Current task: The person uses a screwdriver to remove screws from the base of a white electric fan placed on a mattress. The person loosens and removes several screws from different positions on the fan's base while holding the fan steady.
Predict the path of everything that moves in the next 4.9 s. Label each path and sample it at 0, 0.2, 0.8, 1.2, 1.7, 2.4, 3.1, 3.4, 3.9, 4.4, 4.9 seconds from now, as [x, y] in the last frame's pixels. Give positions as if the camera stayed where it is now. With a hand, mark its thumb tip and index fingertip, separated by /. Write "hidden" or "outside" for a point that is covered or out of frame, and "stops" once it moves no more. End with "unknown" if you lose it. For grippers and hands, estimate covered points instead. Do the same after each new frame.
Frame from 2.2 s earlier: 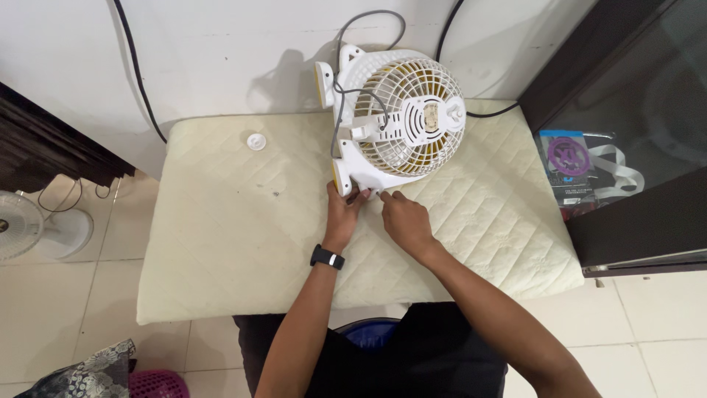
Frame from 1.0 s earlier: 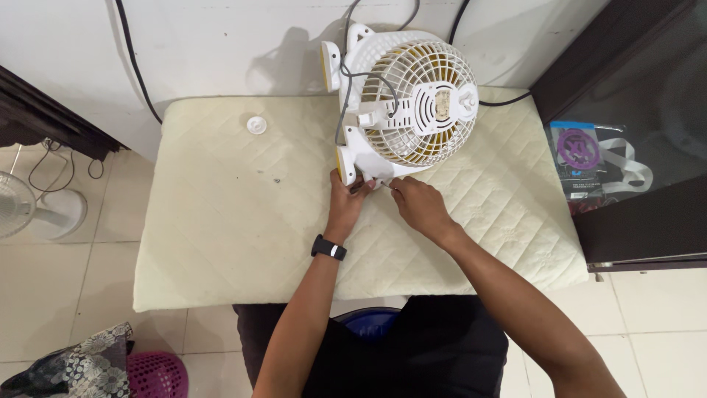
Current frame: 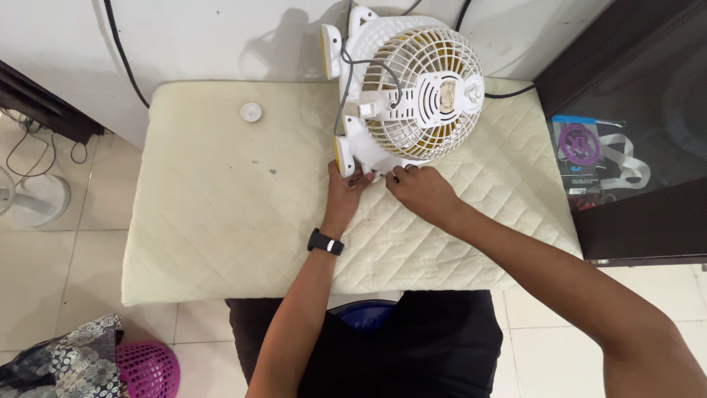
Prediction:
white and yellow electric fan: [412, 96] [412, 97] [411, 95] [411, 96] [413, 97] [413, 95] [413, 93] [422, 93] [434, 101] [426, 105] [444, 117]
right hand: [404, 189]/[393, 174] [402, 189]/[396, 180] [399, 191]/[398, 188] [401, 190]/[392, 180] [406, 193]/[393, 178] [407, 190]/[395, 171] [405, 187]/[395, 180] [391, 180]/[389, 177] [400, 199]/[392, 181] [398, 201]/[392, 184] [394, 196]/[388, 195]

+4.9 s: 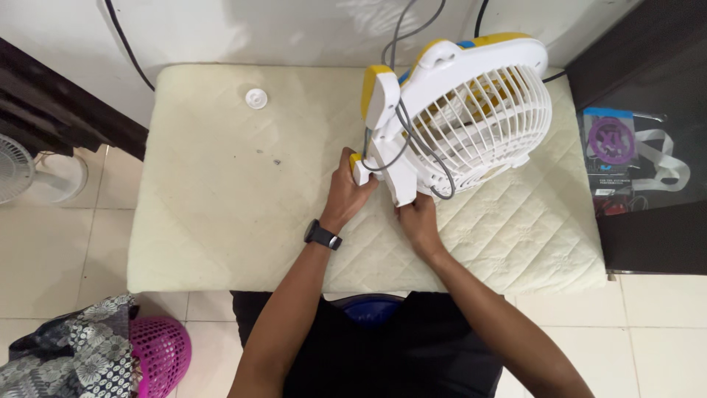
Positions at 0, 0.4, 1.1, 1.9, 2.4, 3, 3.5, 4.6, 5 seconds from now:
white and yellow electric fan: [462, 118] [454, 111] [439, 95] [426, 91] [427, 91] [427, 93] [428, 94] [445, 100] [443, 99]
right hand: [403, 198]/[395, 196] [397, 200]/[402, 202] [405, 182]/[407, 195] [417, 205]/[414, 192] [414, 207]/[411, 195] [415, 211]/[406, 196] [413, 200]/[411, 189] [406, 210]/[398, 187] [404, 194]/[393, 189]

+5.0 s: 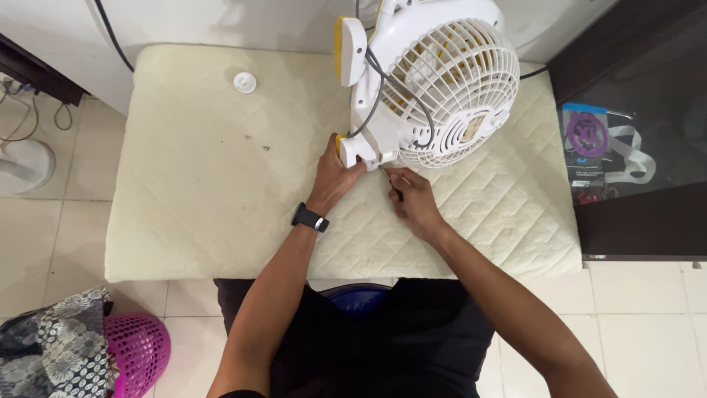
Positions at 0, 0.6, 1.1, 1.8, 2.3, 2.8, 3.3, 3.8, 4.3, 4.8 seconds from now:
white and yellow electric fan: [436, 83] [444, 86] [440, 87] [407, 93] [397, 108] [397, 124] [406, 124] [402, 125] [382, 126] [384, 126]
black-handled screwdriver: [393, 184] [394, 180] [393, 185] [414, 192] [419, 195] [469, 181] [485, 170] [489, 169] [473, 169] [474, 173]
left hand: [366, 160]/[352, 137] [367, 163]/[352, 143] [366, 162]/[351, 145] [371, 176]/[360, 157] [386, 190]/[380, 177] [433, 214]/[428, 213] [324, 178]/[326, 175] [323, 160]/[325, 158] [307, 170]/[308, 168] [309, 154]/[309, 158]
right hand: [395, 179]/[384, 175] [390, 179]/[389, 179] [389, 195]/[385, 178] [407, 182]/[397, 182] [407, 187]/[401, 197] [453, 179]/[453, 193] [472, 161]/[466, 175] [479, 162]/[467, 171] [459, 165]/[454, 170] [463, 165]/[454, 172]

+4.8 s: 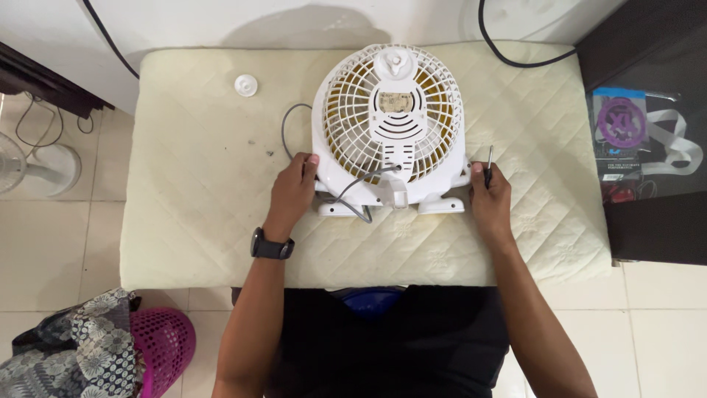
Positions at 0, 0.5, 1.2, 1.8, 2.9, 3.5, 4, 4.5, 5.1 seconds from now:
black-handled screwdriver: [488, 172] [487, 169] [492, 158] [489, 144] [486, 142] [490, 178] [501, 157] [500, 154] [502, 141]
left hand: [313, 158]/[314, 162] [314, 166]/[316, 171] [324, 175]/[324, 174] [335, 191]/[325, 172] [326, 199]/[325, 189] [266, 221]/[251, 189] [326, 217]/[320, 200] [355, 217]/[349, 209] [365, 216]/[366, 208]
right hand: [476, 164]/[467, 171] [475, 160]/[465, 174] [477, 150]/[472, 153] [475, 145]/[472, 156] [477, 142]/[467, 147] [477, 170]/[492, 164] [492, 150]/[499, 149] [494, 148]/[496, 148] [496, 142]/[494, 138]

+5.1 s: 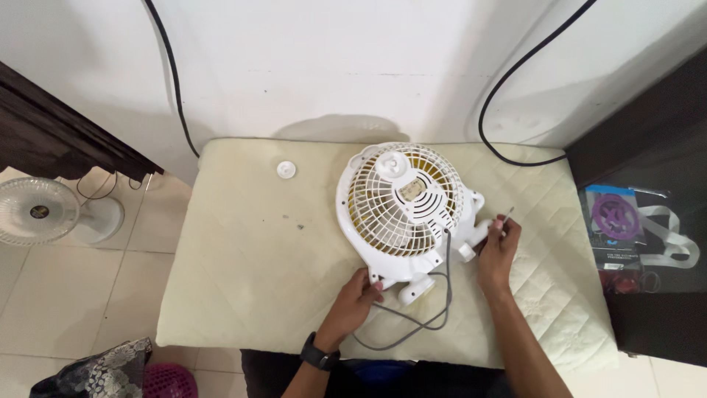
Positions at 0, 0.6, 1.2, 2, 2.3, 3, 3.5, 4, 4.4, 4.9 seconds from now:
white and yellow electric fan: [403, 212] [403, 210] [404, 206] [404, 208] [399, 209] [399, 209] [399, 209] [399, 209] [399, 209] [389, 204]
black-handled screwdriver: [504, 223] [498, 215] [502, 243] [481, 280] [469, 284] [467, 279] [468, 280] [487, 282] [494, 237] [463, 230]
left hand: [381, 284]/[382, 276] [400, 282]/[406, 277] [418, 279]/[421, 276] [419, 281]/[425, 281] [376, 278]/[381, 274] [280, 224]/[280, 220] [300, 233]/[301, 227] [381, 281]/[384, 275] [345, 258]/[348, 253] [326, 224]/[330, 222]
right hand: [498, 224]/[497, 220] [491, 214]/[494, 205] [502, 247]/[499, 233] [473, 285]/[478, 272] [466, 282]/[476, 264] [487, 274]/[487, 264] [488, 276]/[488, 264] [482, 261]/[477, 254] [475, 234]/[486, 205] [445, 224]/[449, 212]

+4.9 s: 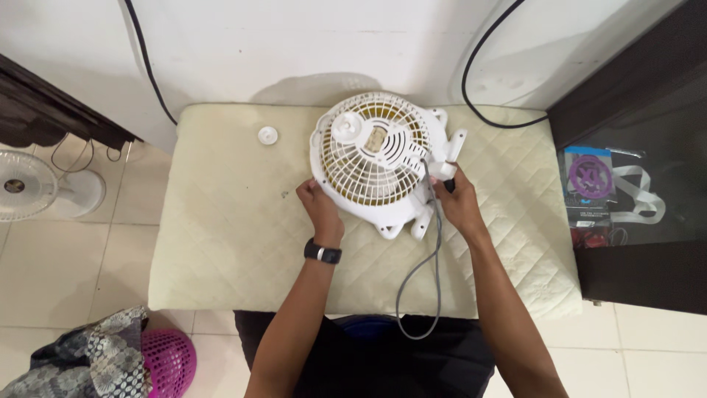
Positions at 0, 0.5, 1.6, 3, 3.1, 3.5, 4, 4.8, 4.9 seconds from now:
black-handled screwdriver: [450, 185] [441, 191] [448, 197] [408, 204] [407, 204] [403, 208] stops
left hand: [312, 182]/[316, 181] [309, 167]/[312, 163] [306, 170]/[308, 167] [359, 214]/[358, 210] [359, 216]/[359, 210] [364, 217]/[363, 212] [362, 218]/[362, 210] [365, 225]/[369, 217] [365, 227]/[370, 218]
right hand: [432, 178]/[436, 167] [422, 181]/[426, 174] [431, 194]/[441, 184] [406, 205]/[408, 197] [407, 205]/[409, 198] [402, 208]/[406, 201] stops

